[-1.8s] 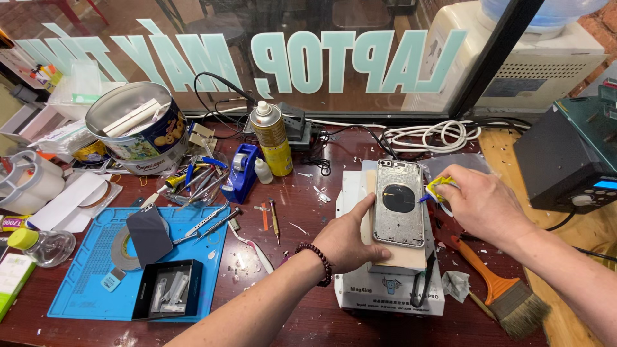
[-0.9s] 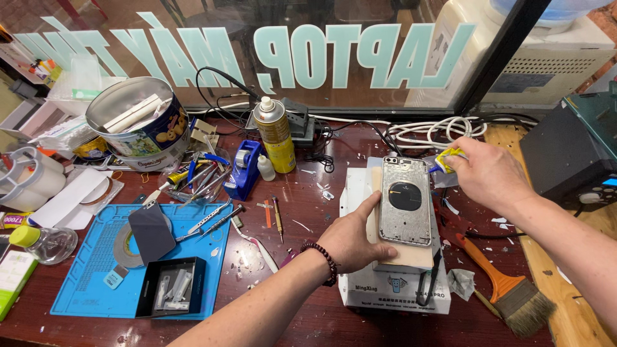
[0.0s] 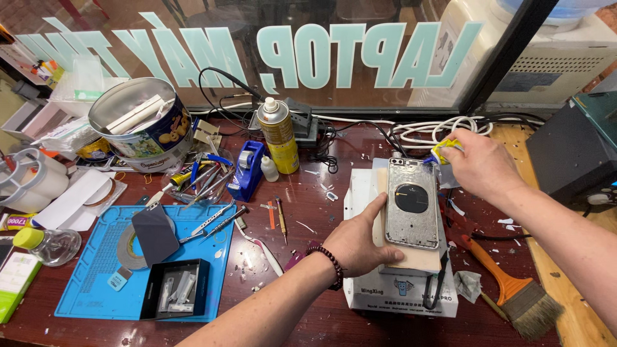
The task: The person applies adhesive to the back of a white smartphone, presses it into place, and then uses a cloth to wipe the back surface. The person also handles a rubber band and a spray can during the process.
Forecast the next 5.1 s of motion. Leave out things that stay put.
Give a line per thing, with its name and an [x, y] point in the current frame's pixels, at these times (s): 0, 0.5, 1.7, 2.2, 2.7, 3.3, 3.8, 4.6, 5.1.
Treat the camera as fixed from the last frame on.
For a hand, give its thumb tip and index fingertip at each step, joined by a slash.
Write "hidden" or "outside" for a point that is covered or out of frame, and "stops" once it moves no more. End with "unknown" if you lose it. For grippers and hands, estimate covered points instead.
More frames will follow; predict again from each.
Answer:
yellow glue tube with blue nozzle: [443, 150] [439, 153] [428, 152] [420, 154] [414, 152] [419, 158] [425, 163] [435, 166] [443, 168]
right hand: [445, 149]/[450, 147] [440, 151]/[445, 149] [427, 152]/[435, 149] [420, 152]/[428, 149] [414, 152]/[420, 150] [418, 159]/[427, 156] [423, 160]/[430, 157] [434, 164]/[439, 161] [443, 167]/[451, 164]

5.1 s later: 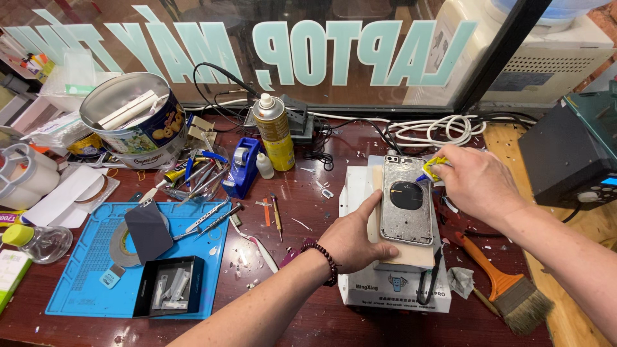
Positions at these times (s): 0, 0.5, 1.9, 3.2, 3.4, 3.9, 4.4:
yellow glue tube with blue nozzle: [434, 168] [442, 174] [406, 174] [410, 199] [405, 206] [439, 172] [343, 231]
left hand: [397, 257]/[375, 188] [397, 258]/[375, 189] [400, 259]/[379, 190] [400, 260]/[378, 191] [400, 260]/[378, 191] [349, 183]/[363, 204] [321, 196]/[346, 208]
right hand: [434, 167]/[441, 164] [442, 174]/[447, 172] [408, 172]/[413, 172] [413, 199]/[421, 199] [408, 206]/[412, 205] [434, 178]/[434, 164] [353, 254]/[342, 221]

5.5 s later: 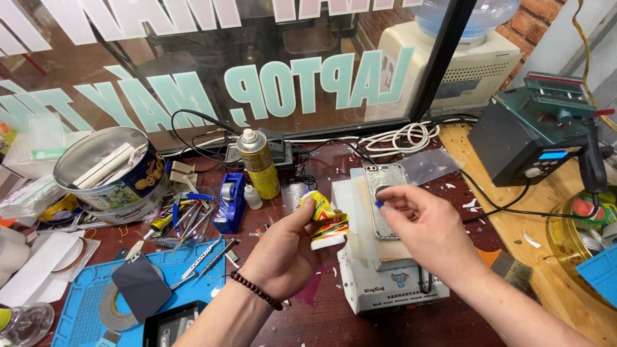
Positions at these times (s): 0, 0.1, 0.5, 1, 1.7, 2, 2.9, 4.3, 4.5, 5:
yellow glue tube with blue nozzle: [325, 220] [345, 223] [348, 195] [383, 206] [413, 153] [411, 154] [411, 157] [388, 159] [387, 158] [383, 157]
left hand: [309, 195]/[330, 201] [320, 198]/[349, 200] [325, 180]/[353, 181] [368, 187]/[382, 195] [412, 268]/[366, 196] [404, 262]/[366, 196] stops
right hand: [379, 209]/[375, 194] [378, 203]/[378, 195] [351, 226]/[354, 214] [390, 220]/[380, 183] [411, 154]/[410, 149] [408, 154]/[411, 148] [407, 156]/[411, 152] [386, 159]/[388, 155] [384, 157]/[387, 152] [381, 156]/[384, 151]

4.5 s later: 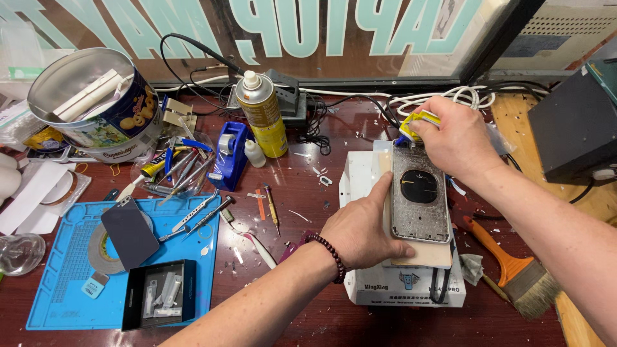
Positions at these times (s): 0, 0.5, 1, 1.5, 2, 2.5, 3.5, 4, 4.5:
yellow glue tube with blue nozzle: [416, 124] [412, 123] [410, 119] [410, 122] [414, 116] [427, 118] [436, 119] [443, 120] [455, 122]
right hand: [414, 123]/[418, 117] [410, 121]/[415, 114] [408, 118]/[412, 110] [408, 121]/[412, 114] [412, 115]/[418, 107] [424, 117]/[429, 111] [432, 119]/[437, 111] [439, 119]/[445, 114] [453, 120]/[458, 115]

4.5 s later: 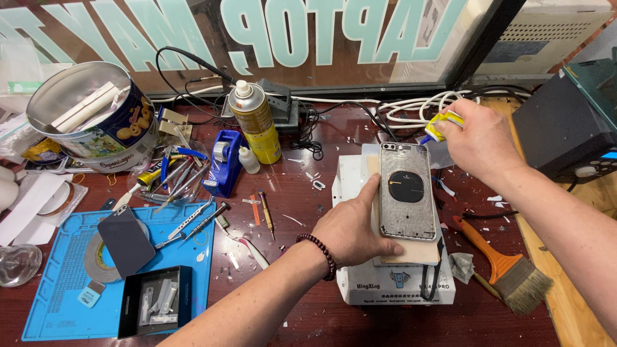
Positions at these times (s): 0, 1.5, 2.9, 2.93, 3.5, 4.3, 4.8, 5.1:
yellow glue tube with blue nozzle: [441, 124] [316, 177] [338, 192] [338, 192] [328, 203] [300, 221] [260, 224] [147, 197]
small blue glue cap: hidden hidden [356, 145] [356, 145] [344, 158] [305, 221] [265, 217] [161, 198]
left hand: [398, 255]/[370, 173] [299, 139]/[343, 155] [365, 204]/[368, 196] [365, 205]/[368, 197] [354, 216]/[358, 209] [306, 232]/[307, 222] [252, 236]/[255, 222] [148, 202]/[137, 193]
right hand: [439, 123]/[444, 117] [323, 203]/[328, 184] [358, 147]/[356, 136] [357, 148]/[355, 137] [343, 169]/[343, 160] [308, 217]/[313, 209] [260, 201]/[275, 207] [221, 212]/[230, 201]

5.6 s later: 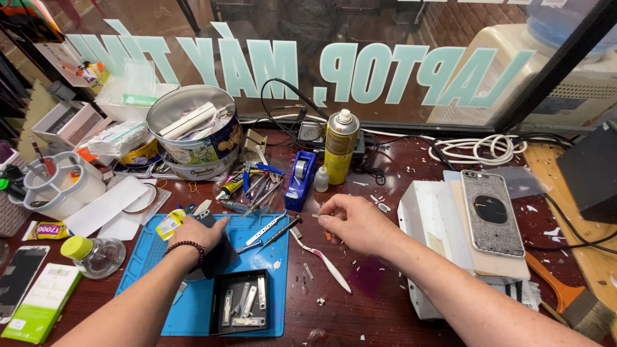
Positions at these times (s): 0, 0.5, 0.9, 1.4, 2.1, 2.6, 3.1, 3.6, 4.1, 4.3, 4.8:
smartphone with exposed metal back: [491, 212] [491, 212] [491, 212] [491, 212] [491, 212] [491, 212] [491, 212] [511, 212] [522, 207] [534, 205] [577, 200]
white phone back glass with dark underside: [218, 251] [209, 255] [353, 192] [595, 206] [515, 207] [500, 209] [500, 209] [503, 208] [509, 206] [519, 205] [554, 202]
left hand: [227, 221]/[188, 222] [215, 225]/[198, 226] [319, 188]/[323, 181] [464, 180]/[464, 179] [456, 175]/[469, 172] [455, 170]/[467, 171] [458, 177]/[465, 174] [468, 190]/[463, 181] [473, 192]/[466, 184] [491, 187]/[488, 185] [504, 169]/[505, 156]
right hand: [322, 221]/[323, 219] [337, 226]/[337, 231] [389, 220]/[402, 202] [522, 228]/[549, 195] [482, 232]/[508, 213] [477, 237]/[506, 219] [473, 238]/[504, 222] [472, 239]/[498, 235] [476, 243]/[526, 204] [477, 246]/[533, 204] [564, 217]/[522, 212]

